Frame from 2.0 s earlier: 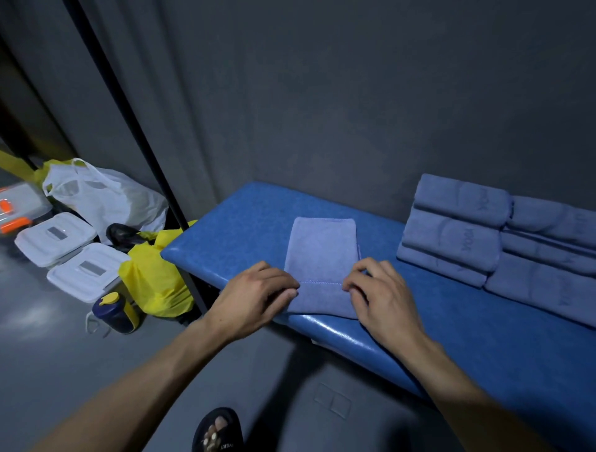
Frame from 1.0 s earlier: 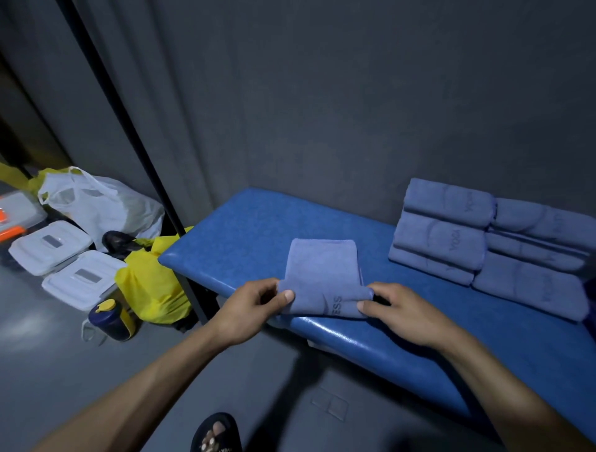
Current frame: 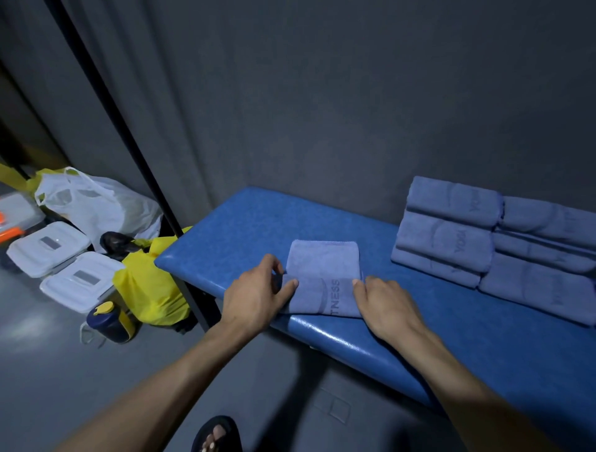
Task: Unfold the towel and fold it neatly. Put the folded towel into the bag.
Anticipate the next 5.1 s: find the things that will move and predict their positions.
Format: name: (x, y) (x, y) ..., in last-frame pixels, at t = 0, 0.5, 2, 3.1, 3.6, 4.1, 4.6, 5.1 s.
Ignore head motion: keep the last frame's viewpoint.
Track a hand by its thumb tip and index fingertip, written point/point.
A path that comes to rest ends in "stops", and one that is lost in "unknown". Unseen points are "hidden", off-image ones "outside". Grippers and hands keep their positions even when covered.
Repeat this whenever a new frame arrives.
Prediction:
lavender-blue towel: (323, 280) (325, 278) (328, 287) (508, 326) outside outside outside (564, 263)
left hand: (294, 278)/(280, 273) (297, 319)/(300, 279) (290, 271)/(291, 284) (444, 272)/(437, 267) (525, 235)/(519, 251) (496, 208)/(512, 203) (514, 266)/(558, 251) (504, 260)/(540, 249)
right hand: (358, 277)/(370, 297) (348, 321)/(347, 284) (358, 267)/(373, 283) (495, 289)/(465, 277) outside/(584, 284) outside outside (553, 299)/(552, 263)

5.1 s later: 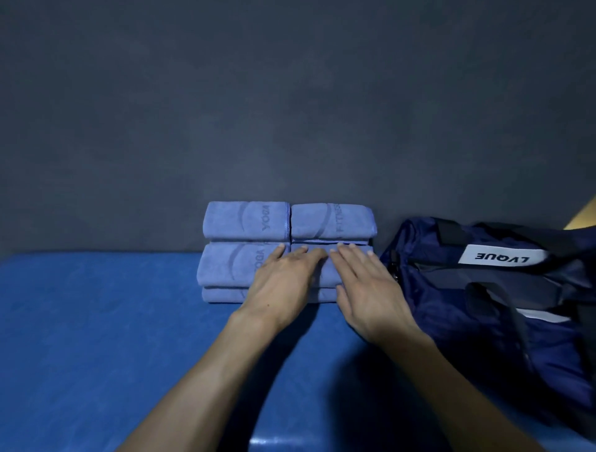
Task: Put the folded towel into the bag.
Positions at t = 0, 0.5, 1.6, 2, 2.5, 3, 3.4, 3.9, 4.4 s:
lavender-blue towel: (328, 268) (357, 262) stops
lavender-blue towel: (333, 222) (333, 222) (333, 222) (333, 222) (330, 221) (331, 221) (386, 172) (458, 209) (470, 279)
navy duffel bag: (498, 303) (498, 303) (528, 320) (528, 326) (507, 323) (507, 323) (507, 323) (507, 323) (513, 333)
left hand: (299, 270)/(324, 250) (314, 271)/(328, 257) (452, 322)/(437, 325) (455, 319)/(455, 306) (350, 253)/(358, 250) (350, 253)/(353, 247) (345, 220)/(352, 219) (465, 225)/(463, 210) (428, 269)/(412, 238)
right hand: (346, 290)/(340, 257) (456, 287)/(464, 262) (513, 341)/(485, 319) (446, 258)/(442, 261) (349, 213)/(365, 212) (336, 219)/(348, 221) (398, 153)/(413, 138) (485, 189)/(448, 197) (476, 283)/(476, 284)

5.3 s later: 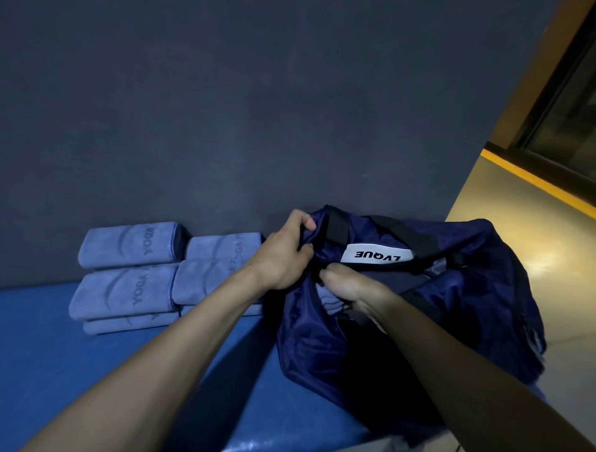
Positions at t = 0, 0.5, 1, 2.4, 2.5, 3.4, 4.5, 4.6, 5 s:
lavender-blue towel: (332, 300) hidden hidden hidden (314, 309) (298, 290) stops
lavender-blue towel: (129, 245) (129, 245) (129, 245) (129, 245) (129, 245) (129, 245) (320, 239) (343, 252) (358, 312)
navy duffel bag: (408, 312) (404, 313) (402, 318) (405, 321) (404, 320) (398, 324) (382, 341) (382, 341) (403, 332)
left hand: (307, 244)/(311, 229) (291, 240)/(296, 222) (282, 250)/(287, 233) (288, 252)/(291, 231) (282, 253)/(286, 233) (279, 242)/(273, 231) (308, 242)/(338, 215) (327, 256)/(348, 222) (316, 300)/(295, 299)
right hand: (325, 280)/(329, 289) (321, 310)/(326, 307) (321, 322)/(335, 324) (306, 318)/(300, 306) (306, 308)/(299, 301) (296, 258)/(296, 260) (324, 187)/(290, 212) (348, 198)/(316, 215) (335, 291)/(342, 301)

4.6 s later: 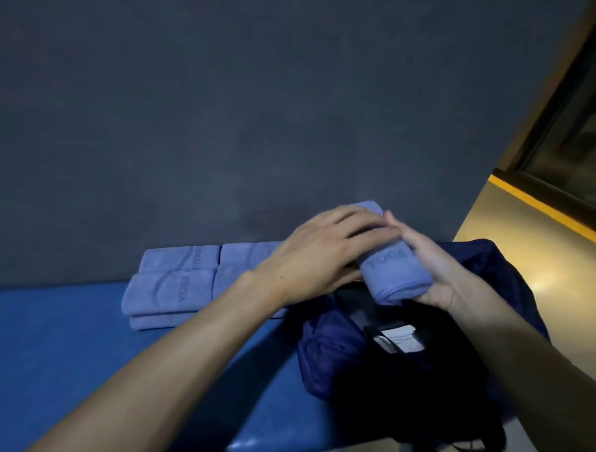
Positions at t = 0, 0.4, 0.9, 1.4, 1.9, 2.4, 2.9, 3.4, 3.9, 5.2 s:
lavender-blue towel: (231, 278) (231, 278) (231, 278) (231, 278) (231, 278) (231, 278) (231, 278) (263, 279) (339, 208) (398, 300)
lavender-blue towel: (388, 258) (388, 315) (368, 304) (355, 299) (348, 298) (353, 297) (349, 305) stops
left hand: (370, 262)/(386, 233) (349, 303)/(325, 303) (356, 327)/(340, 336) (342, 319)/(329, 314) (342, 322)/(323, 315) (342, 325)/(338, 300) (300, 281)/(319, 273) (237, 302)/(246, 281) (321, 226)/(316, 201) (361, 318)/(355, 292)
right hand: (384, 213)/(357, 227) (362, 296)/(366, 306) (358, 278)/(357, 286) (353, 280)/(356, 284) (345, 283)/(354, 293) (349, 291)/(358, 285) (333, 303)/(338, 304) (360, 278)/(350, 274) (340, 275)/(319, 268) (394, 284)/(393, 290)

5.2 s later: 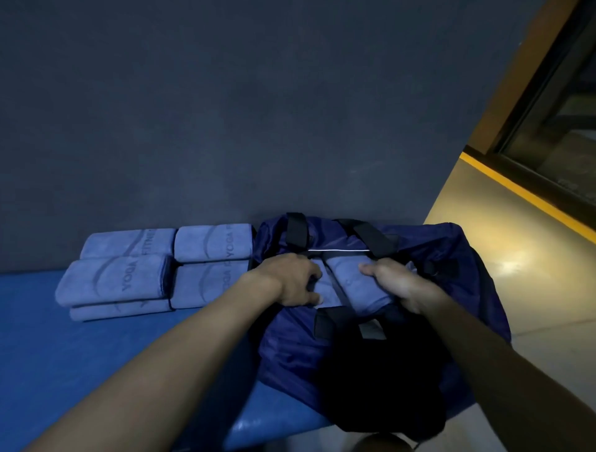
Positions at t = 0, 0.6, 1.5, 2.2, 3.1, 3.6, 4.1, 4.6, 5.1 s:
lavender-blue towel: (361, 282) (344, 286) (312, 283) (362, 296) stops
lavender-blue towel: (114, 280) (114, 280) (114, 280) (142, 246) (411, 281) (404, 281) (390, 290) (385, 288) (381, 291)
left hand: (321, 302)/(318, 275) (325, 304)/(326, 258) (200, 267)/(216, 250) (126, 271)/(127, 246) (353, 272)/(358, 275) (358, 302)/(358, 283) (355, 307)/(357, 252) (357, 307)/(360, 241) (353, 297)/(359, 268)
right hand: (358, 266)/(359, 272) (352, 279)/(348, 283) (330, 279)/(315, 282) (256, 271)/(236, 278) (414, 274)/(423, 283) (408, 266)/(414, 275) (395, 274)/(398, 276) (391, 281)/(394, 276) (383, 278)/(399, 273)

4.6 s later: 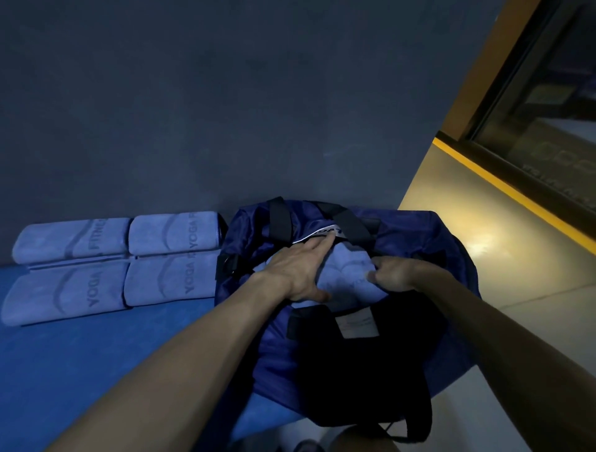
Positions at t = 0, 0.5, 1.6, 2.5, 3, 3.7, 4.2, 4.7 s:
lavender-blue towel: (171, 278) (171, 278) (167, 245) (409, 257) (420, 279) (385, 267) (381, 264) (376, 272)
left hand: (330, 296)/(334, 228) (326, 286)/(333, 255) (166, 250)/(144, 240) (323, 233)/(346, 219) (370, 286)/(363, 261) (367, 291)/(365, 272) (367, 292)/(365, 276) (369, 289)/(370, 271)
right hand: (366, 268)/(369, 262) (357, 266)/(373, 260) (281, 268)/(281, 284) (405, 239)/(391, 246) (403, 264)/(407, 268) (381, 244)/(388, 246) (383, 241)/(383, 242) (393, 250)/(398, 239)

